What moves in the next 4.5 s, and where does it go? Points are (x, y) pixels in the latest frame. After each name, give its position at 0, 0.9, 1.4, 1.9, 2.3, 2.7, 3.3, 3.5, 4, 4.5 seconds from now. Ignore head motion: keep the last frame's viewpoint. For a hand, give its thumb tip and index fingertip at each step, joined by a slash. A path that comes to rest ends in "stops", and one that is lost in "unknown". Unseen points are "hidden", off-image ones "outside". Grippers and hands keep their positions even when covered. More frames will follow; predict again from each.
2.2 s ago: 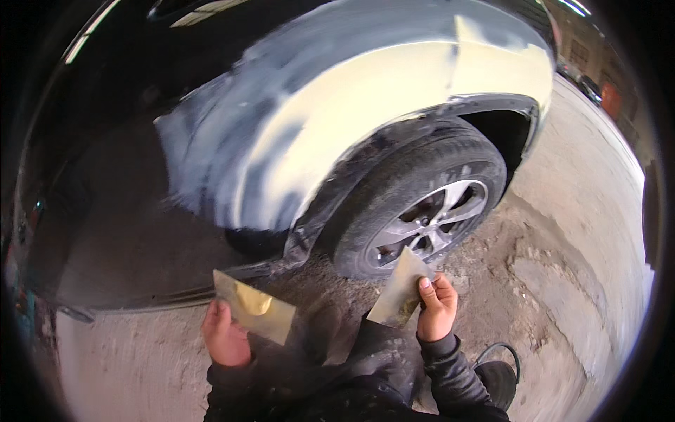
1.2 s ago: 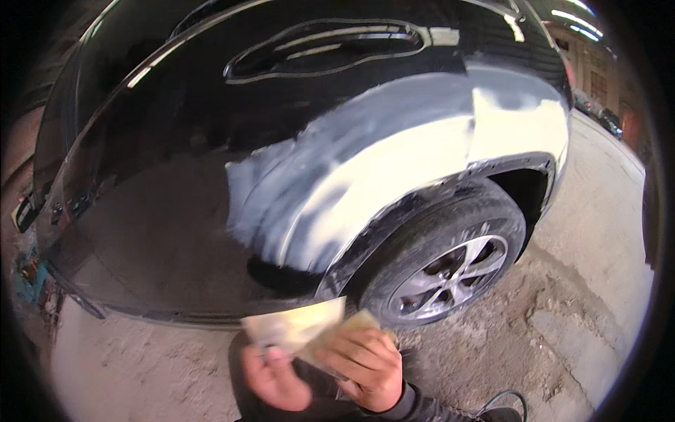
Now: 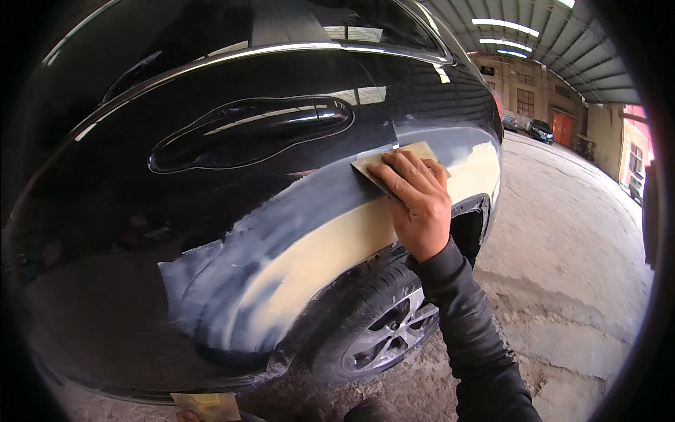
metal putty scraper with yellow filler: (207, 406) (216, 400) (211, 406) (216, 404) (219, 407) stops
metal putty scraper: (399, 171) (406, 161) (403, 170) (403, 212) (351, 182) (362, 224) (317, 219) (334, 247) (274, 238) (291, 282)
left hand: (191, 414)/(186, 405) (197, 407)/(199, 402) (193, 411)/(195, 410) (197, 410)/(195, 400) (203, 415)/(199, 404) (191, 412)/(200, 417) (195, 415)/(205, 421) (192, 416)/(203, 419) (201, 416)/(211, 419) (198, 417)/(208, 420)
right hand: (396, 191)/(378, 165) (400, 188)/(384, 158) (399, 194)/(383, 169) (390, 236)/(378, 212) (345, 210)/(319, 180) (354, 251)/(332, 226) (310, 248)/(282, 222) (329, 274)/(301, 250) (274, 272)/(239, 249) (292, 313)/(258, 293)

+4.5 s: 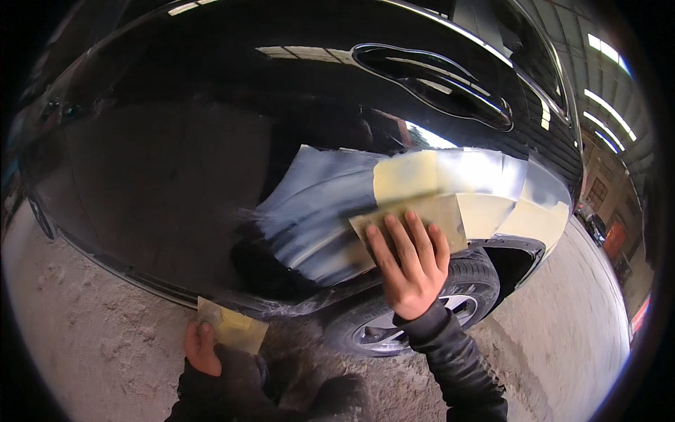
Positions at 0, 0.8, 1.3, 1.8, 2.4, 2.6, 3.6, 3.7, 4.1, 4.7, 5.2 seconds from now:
metal putty scraper with yellow filler: (232, 326) (243, 325) (320, 365) (208, 316) (215, 242) (194, 244) (182, 250) (185, 251) (185, 246) (217, 276) (220, 278)
metal putty scraper: (409, 228) (388, 271) (383, 360) (428, 340) (533, 172) (529, 180) (485, 193) (474, 192) (424, 188) (350, 214) (314, 243)
left hand: (203, 325)/(209, 331) (214, 325)/(220, 328) (284, 360)/(289, 358) (162, 306)/(165, 277) (183, 220)/(190, 213) (171, 219)/(182, 228) (171, 228)/(186, 232) (173, 229)/(188, 234) (163, 222)/(181, 228) (187, 252)/(198, 241) (197, 260)/(206, 241)
right hand: (390, 256)/(375, 223) (375, 298)/(360, 269) (401, 372)/(392, 342) (448, 343)/(442, 330) (540, 183)/(536, 156) (538, 190)/(535, 166) (490, 198)/(499, 178) (478, 198)/(490, 178) (414, 208)/(438, 171) (344, 241)/(359, 201) (297, 257)/(303, 228)

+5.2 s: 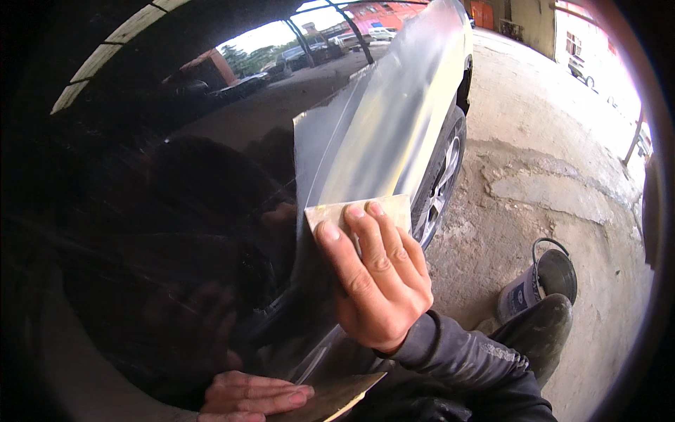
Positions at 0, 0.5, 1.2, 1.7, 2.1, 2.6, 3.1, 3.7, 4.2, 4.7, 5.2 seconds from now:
metal putty scraper with yellow filler: (332, 399) (324, 412) outside outside outside outside outside outside outside (164, 419) outside
metal putty scraper: (359, 224) (344, 292) (428, 269) (368, 156) (359, 133) (309, 263) (310, 320) (310, 242) (317, 327) (419, 116) (346, 273)
left hand: (283, 421)/(255, 396) outside outside (143, 414)/outside outside outside outside unknown
right hand: (352, 263)/(329, 223) (328, 315)/(305, 300) (401, 314)/(392, 306) (352, 232)/(289, 192) (338, 200)/(297, 139) (279, 311)/(247, 286) (290, 357)/(262, 345) (296, 299)/(255, 266) (304, 367)/(277, 360) (400, 183)/(374, 115) (322, 319)/(298, 296)

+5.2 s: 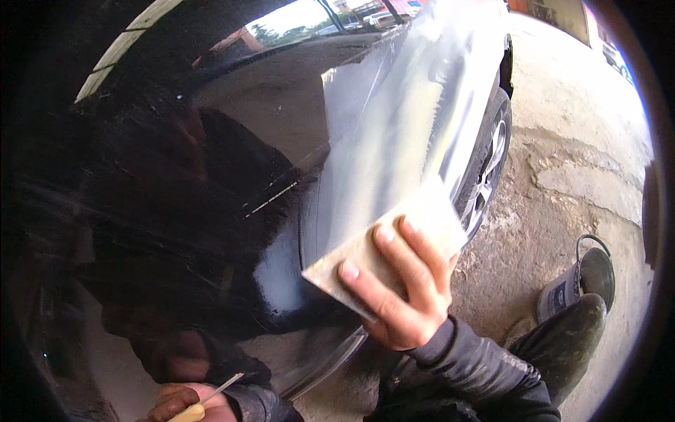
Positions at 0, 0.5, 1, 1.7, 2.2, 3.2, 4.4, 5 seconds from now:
metal putty scraper with yellow filler: (198, 406) (178, 379) (405, 350) (185, 369) (179, 399) (368, 349) (182, 363) (201, 363)
metal putty scraper: (388, 249) (424, 308) (526, 368) (486, 27) (434, 180) (470, 366) (545, 81) (510, 47)
left hand: outside/(133, 418) (165, 387)/(144, 400) (343, 357)/(351, 346) (168, 385)/(143, 393) (156, 413)/(127, 415) (308, 349)/(316, 340) outside/(117, 421) outside/(108, 416)
right hand: (364, 293)/(343, 267) (410, 338)/(400, 315) (546, 392)/(539, 361) (500, 56)/(490, 12) (425, 222)/(417, 161) (470, 394)/(463, 378) (560, 74)/(547, 58) (513, 38)/(501, 24)

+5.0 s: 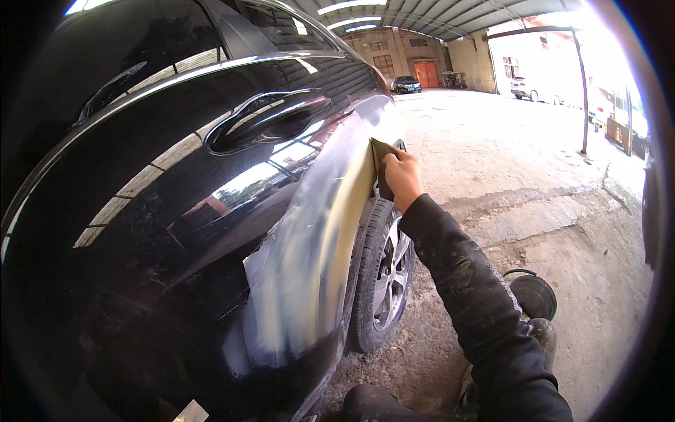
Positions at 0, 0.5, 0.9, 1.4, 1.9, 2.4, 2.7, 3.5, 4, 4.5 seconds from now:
metal putty scraper with yellow filler: (191, 415) (201, 420) (205, 421) (205, 420) (205, 421) outside outside outside outside (237, 416)
metal putty scraper: (385, 167) (384, 159) (380, 163) (368, 178) (360, 201) (345, 239) (342, 262) (341, 319) (339, 345) (407, 315)
right hand: (386, 158)/(378, 148) (382, 156)/(379, 147) (379, 163)/(376, 148) (373, 183)/(370, 161) (364, 214)/(360, 187) (352, 259)/(345, 227) (349, 282)/(340, 250) (337, 335)/(323, 323) (335, 366)/(324, 357) (420, 323)/(414, 302)

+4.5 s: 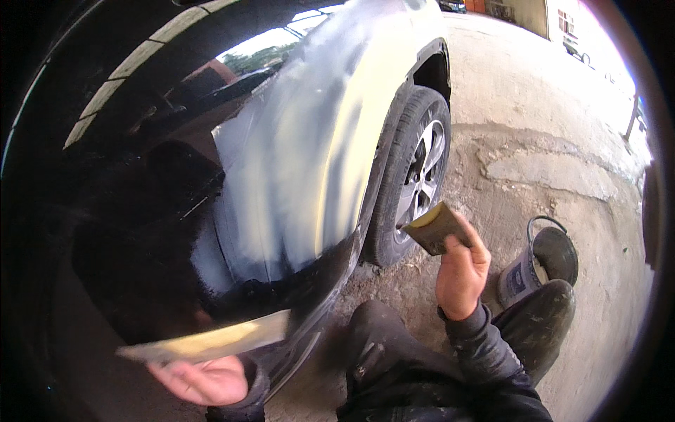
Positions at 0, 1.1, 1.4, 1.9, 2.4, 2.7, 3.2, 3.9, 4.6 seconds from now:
metal putty scraper with yellow filler: (211, 340) (405, 347) (377, 339) (313, 292) (179, 327) (163, 344) (175, 343) (177, 344) hidden
metal putty scraper: (436, 229) (437, 251) (383, 299) (416, 287) (370, 264) (443, 85) (429, 71) (443, 72) (426, 48)
left hand: (190, 357)/(167, 355) (383, 323)/(393, 327) (340, 315)/(352, 314) (275, 313)/(282, 312) (193, 361)/(186, 347) (137, 380)/(121, 385) (133, 400)/(116, 411) (135, 396)/(116, 406) unknown
right hand: (449, 243)/(447, 213) (426, 223)/(389, 211) (386, 295)/(371, 283) (422, 301)/(422, 276) (386, 284)/(369, 261) (446, 80)/(435, 67) (430, 63)/(422, 54) (442, 68)/(433, 55) (425, 41)/(415, 29)

